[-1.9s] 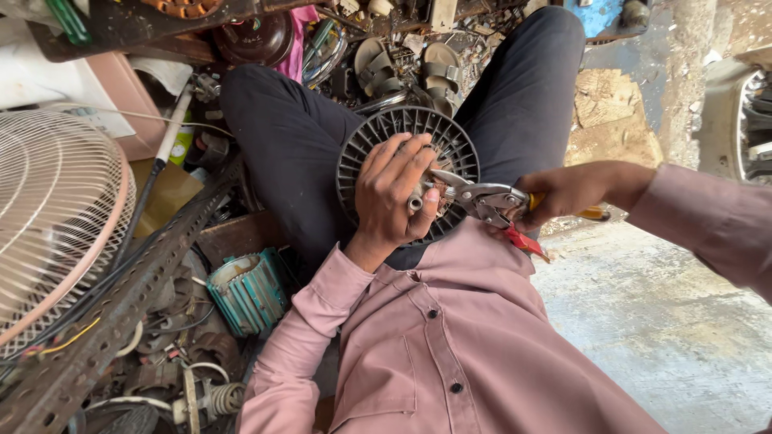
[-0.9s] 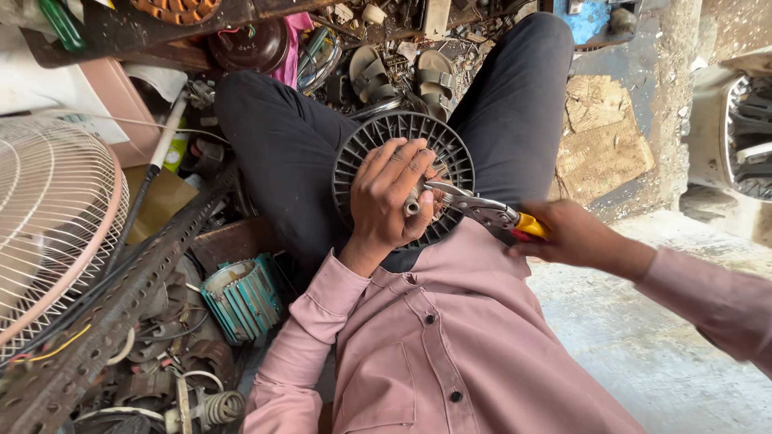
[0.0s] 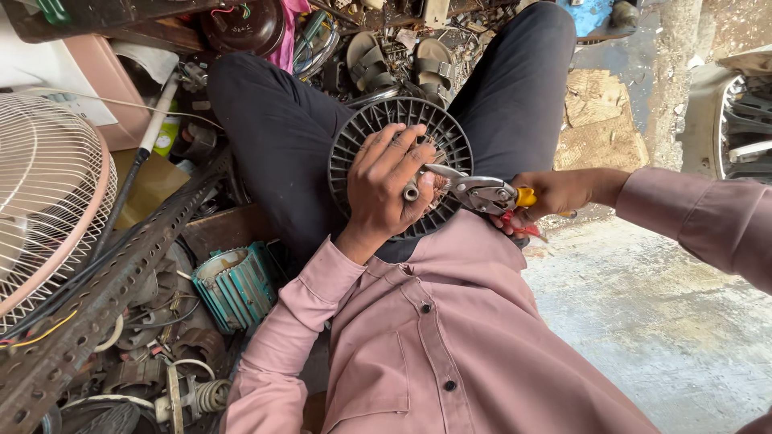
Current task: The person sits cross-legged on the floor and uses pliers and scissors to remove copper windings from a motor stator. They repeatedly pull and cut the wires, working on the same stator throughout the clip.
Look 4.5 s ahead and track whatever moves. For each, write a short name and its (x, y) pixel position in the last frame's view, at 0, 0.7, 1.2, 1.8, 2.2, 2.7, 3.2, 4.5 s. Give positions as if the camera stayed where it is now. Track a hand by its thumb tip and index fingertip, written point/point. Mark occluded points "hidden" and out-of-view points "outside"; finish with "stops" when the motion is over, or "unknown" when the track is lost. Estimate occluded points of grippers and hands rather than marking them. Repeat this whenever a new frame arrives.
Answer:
cutting pliers with yellow and red handles: (501, 198) (499, 196) (498, 198) (499, 200) (498, 200) (501, 198) (497, 198) (489, 210)
right hand: (518, 228)/(507, 228) (500, 222)/(526, 215) (507, 225)/(496, 223) (501, 225)/(507, 217) (508, 229)/(482, 219) (495, 224)/(518, 215) (496, 222)/(480, 224) (494, 232)/(490, 191)

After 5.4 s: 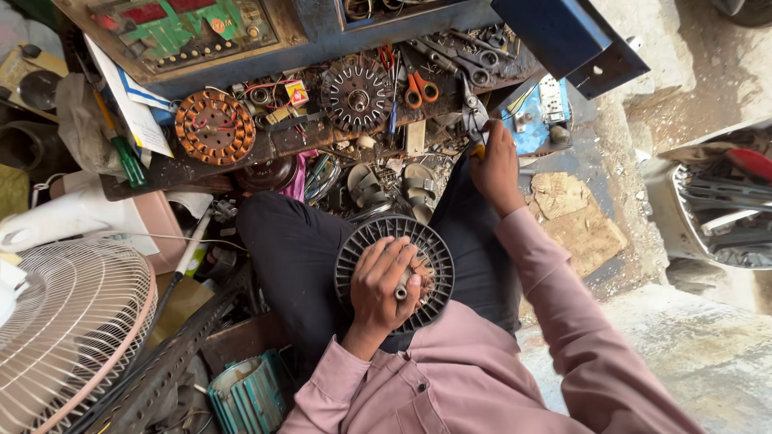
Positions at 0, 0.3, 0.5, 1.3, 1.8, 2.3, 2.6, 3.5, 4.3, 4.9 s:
cutting pliers with yellow and red handles: (476, 128) (474, 113) (486, 166) stops
orange-handled scissors: (415, 82) (415, 82) (414, 76) (470, 182) (473, 343) (466, 320) (458, 314) (463, 315) (461, 311) (457, 307)
left hand: (416, 273)/(412, 244) (417, 269)/(412, 241) (415, 268)/(411, 240) (405, 271)/(407, 250) (383, 288)/(396, 265) (389, 290)/(404, 269) (396, 291)/(411, 271) (395, 287)/(408, 265) stops
right hand: (475, 150)/(488, 123) (465, 143)/(476, 118) (413, 103)/(424, 86) (481, 204)/(455, 188) (505, 370)/(476, 364) (491, 338)/(467, 342) (487, 320)/(466, 339) (488, 321)/(473, 337) (491, 308)/(469, 329) (486, 303)/(467, 328)

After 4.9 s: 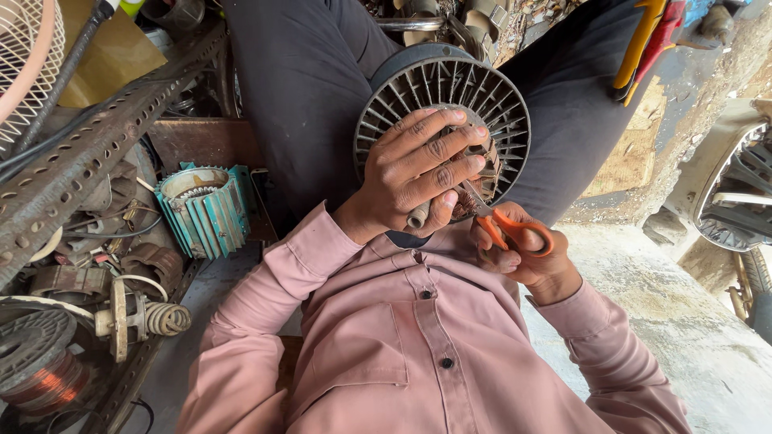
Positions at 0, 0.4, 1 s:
right hand: (535, 233)/(491, 243) (498, 264)/(481, 240) (518, 266)/(483, 246)

